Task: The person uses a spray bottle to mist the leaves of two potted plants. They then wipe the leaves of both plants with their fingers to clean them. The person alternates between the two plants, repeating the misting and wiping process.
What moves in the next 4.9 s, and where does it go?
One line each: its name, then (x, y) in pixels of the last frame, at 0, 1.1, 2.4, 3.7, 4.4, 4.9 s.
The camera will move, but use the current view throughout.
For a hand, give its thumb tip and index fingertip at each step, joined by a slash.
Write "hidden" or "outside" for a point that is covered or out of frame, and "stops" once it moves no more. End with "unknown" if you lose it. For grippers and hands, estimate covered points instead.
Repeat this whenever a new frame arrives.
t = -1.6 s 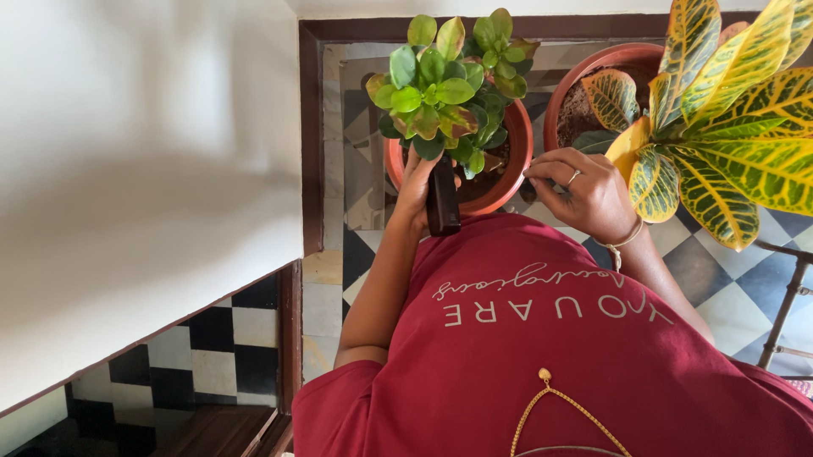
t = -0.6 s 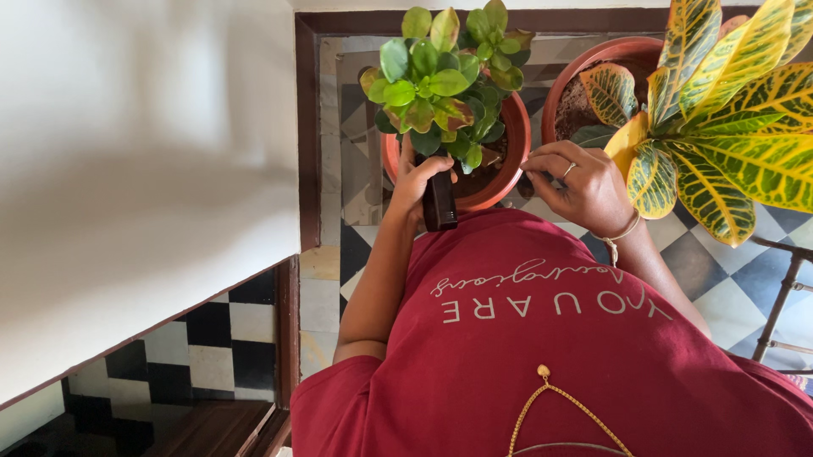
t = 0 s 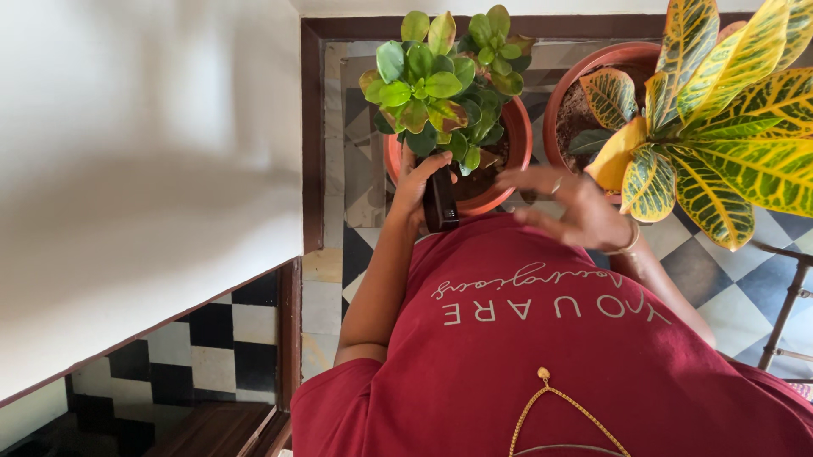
dark spray bottle with gold nozzle: (440, 196) (440, 191) (439, 194) (442, 194) (453, 196) (460, 191)
right hand: (517, 218)/(503, 186) (494, 224)/(472, 225) (490, 218)/(494, 208) (510, 201)/(505, 177) (521, 157)/(517, 116) (511, 185)/(515, 119)

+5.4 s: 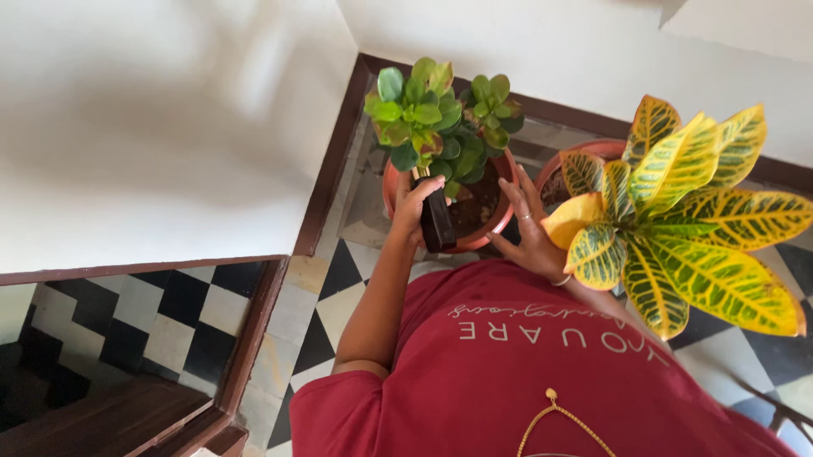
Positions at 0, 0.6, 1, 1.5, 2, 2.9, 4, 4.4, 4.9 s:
dark spray bottle with gold nozzle: (434, 215) (427, 218) (418, 213) (399, 184) (413, 162) (410, 188) (391, 211) (395, 222) (396, 233)
left hand: (439, 179)/(426, 161) (445, 187)/(445, 166) (443, 185)/(444, 154) (431, 170)/(435, 121) (443, 149)/(450, 110) (438, 153)/(446, 123) (415, 172)/(386, 116) (418, 183)/(413, 143) (416, 190)/(406, 155)
right hand: (486, 235)/(500, 180) (472, 227)/(486, 179) (475, 220)/(487, 183) (481, 221)/(492, 196) (474, 234)/(483, 214) (466, 228)/(463, 211) (464, 231)/(466, 210) (469, 228)/(474, 204) (458, 231)/(459, 209)

